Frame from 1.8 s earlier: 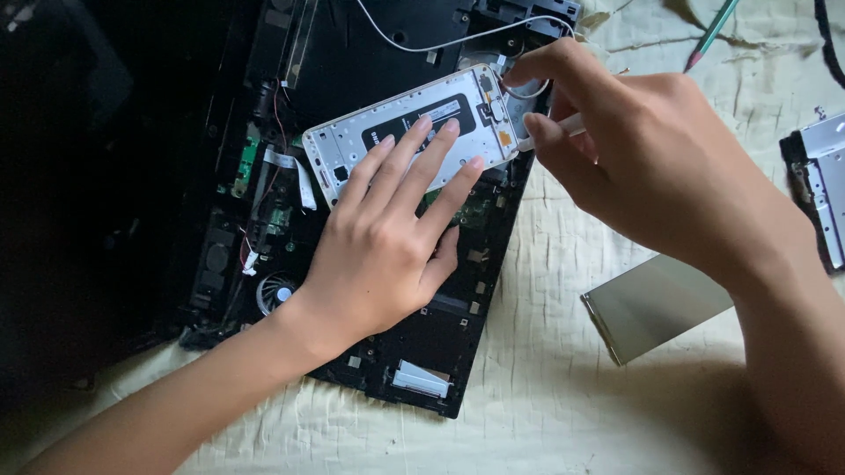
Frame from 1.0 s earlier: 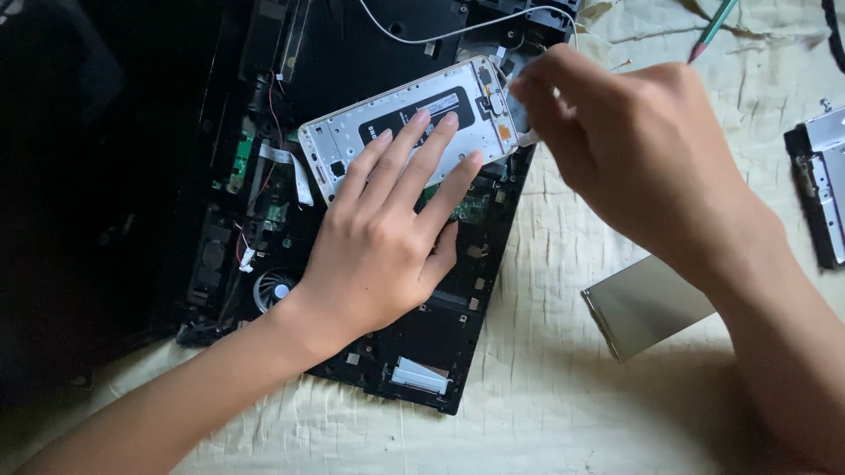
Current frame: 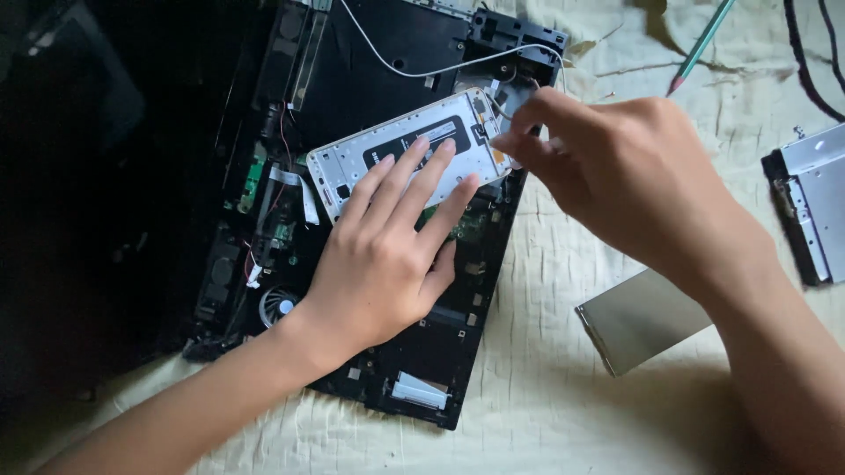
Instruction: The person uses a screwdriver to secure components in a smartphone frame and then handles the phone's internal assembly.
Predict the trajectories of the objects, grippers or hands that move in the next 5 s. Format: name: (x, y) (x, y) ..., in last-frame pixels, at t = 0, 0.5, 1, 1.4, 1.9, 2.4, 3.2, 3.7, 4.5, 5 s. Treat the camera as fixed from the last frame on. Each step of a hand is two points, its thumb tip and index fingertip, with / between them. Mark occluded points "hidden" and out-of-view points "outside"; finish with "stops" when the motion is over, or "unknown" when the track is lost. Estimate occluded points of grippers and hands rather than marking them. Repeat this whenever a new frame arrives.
white screwdriver: (556, 144) (549, 143) (561, 141) (543, 140) (556, 144) (559, 142) (637, 87) (549, 147) (590, 101) (612, 76)
right hand: (509, 140)/(524, 140) (536, 152)/(514, 97) (520, 145)/(524, 130) (528, 152)/(511, 101) (517, 151)/(510, 137) (522, 145)/(520, 129) (602, 117)/(609, 36) (518, 170)/(511, 143) (535, 158)/(528, 150) (604, 84)/(616, 59)

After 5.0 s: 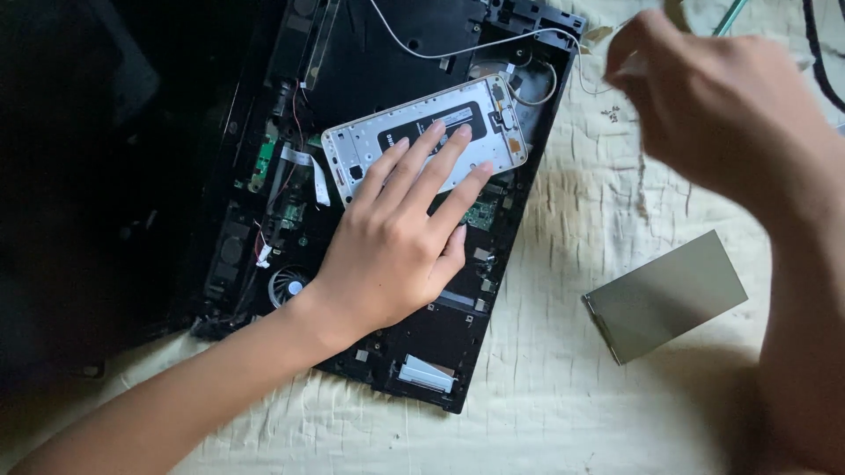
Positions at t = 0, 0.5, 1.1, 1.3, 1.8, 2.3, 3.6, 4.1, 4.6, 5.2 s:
white screwdriver: (632, 62) (647, 71) (665, 40) (673, 27) (533, 64) (549, 43) (567, 42) (559, 67) hidden hidden
right hand: (624, 70)/(638, 44) (647, 73)/(643, 74) (646, 64)/(646, 66) (639, 38)/(649, 38) (510, 21)/(509, 4) (525, 42)/(515, 17) (546, 48)/(544, 43) (517, 79)/(540, 77) (512, 84)/(537, 79) (518, 78)/(531, 79)

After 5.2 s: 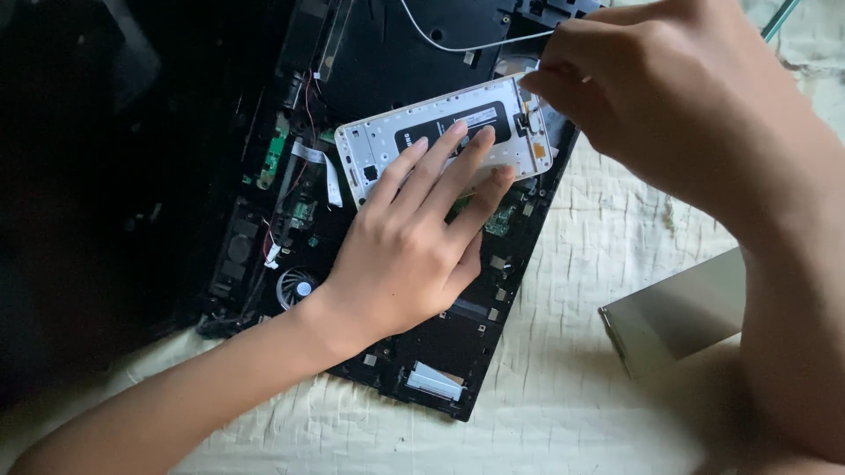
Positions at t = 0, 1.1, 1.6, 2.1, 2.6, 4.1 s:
white screwdriver: hidden (570, 58) (586, 62) (561, 64) (573, 74) (588, 62)
right hand: (543, 74)/(557, 76) (544, 68)/(535, 49) (545, 54)/(544, 14) (551, 83)/(547, 33) (566, 82)/(555, 26) (558, 70)/(566, 47)

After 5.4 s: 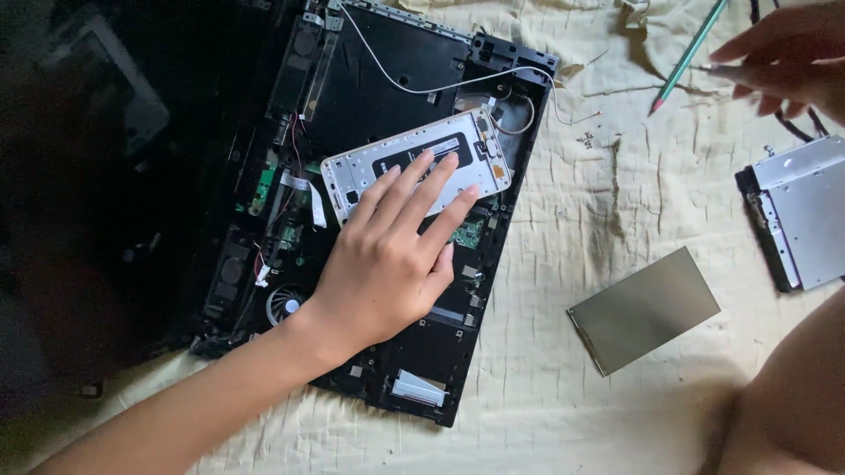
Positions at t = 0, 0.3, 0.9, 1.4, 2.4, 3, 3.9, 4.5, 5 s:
white screwdriver: (772, 77) (761, 85) (694, 93) (675, 98) (558, 131) (518, 153) (532, 132) hidden hidden
right hand: (739, 71)/(715, 67) (704, 98)/(685, 94) (653, 113)/(642, 116) (626, 120)/(632, 112) (521, 141)/(530, 135) (507, 107)/(525, 120) (505, 120)/(501, 102) (499, 118)/(507, 114) (497, 107)/(496, 82)

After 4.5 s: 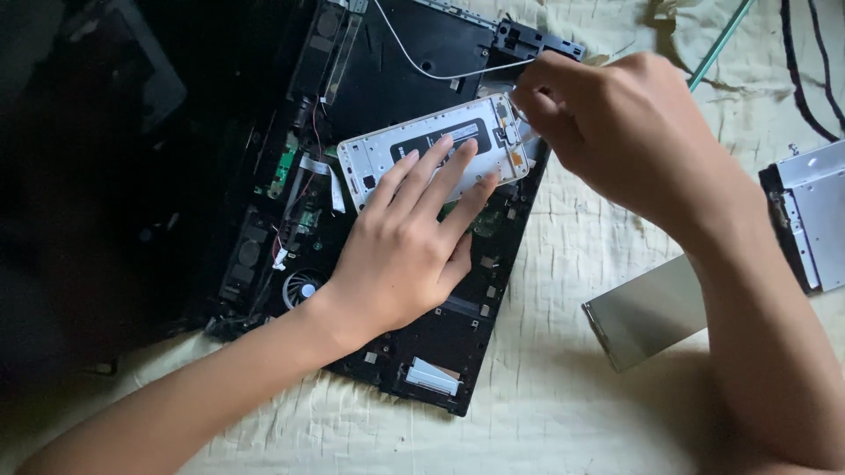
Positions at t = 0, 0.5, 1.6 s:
right hand: (521, 99)/(529, 94) (519, 87)/(520, 60) (538, 104)/(545, 94)

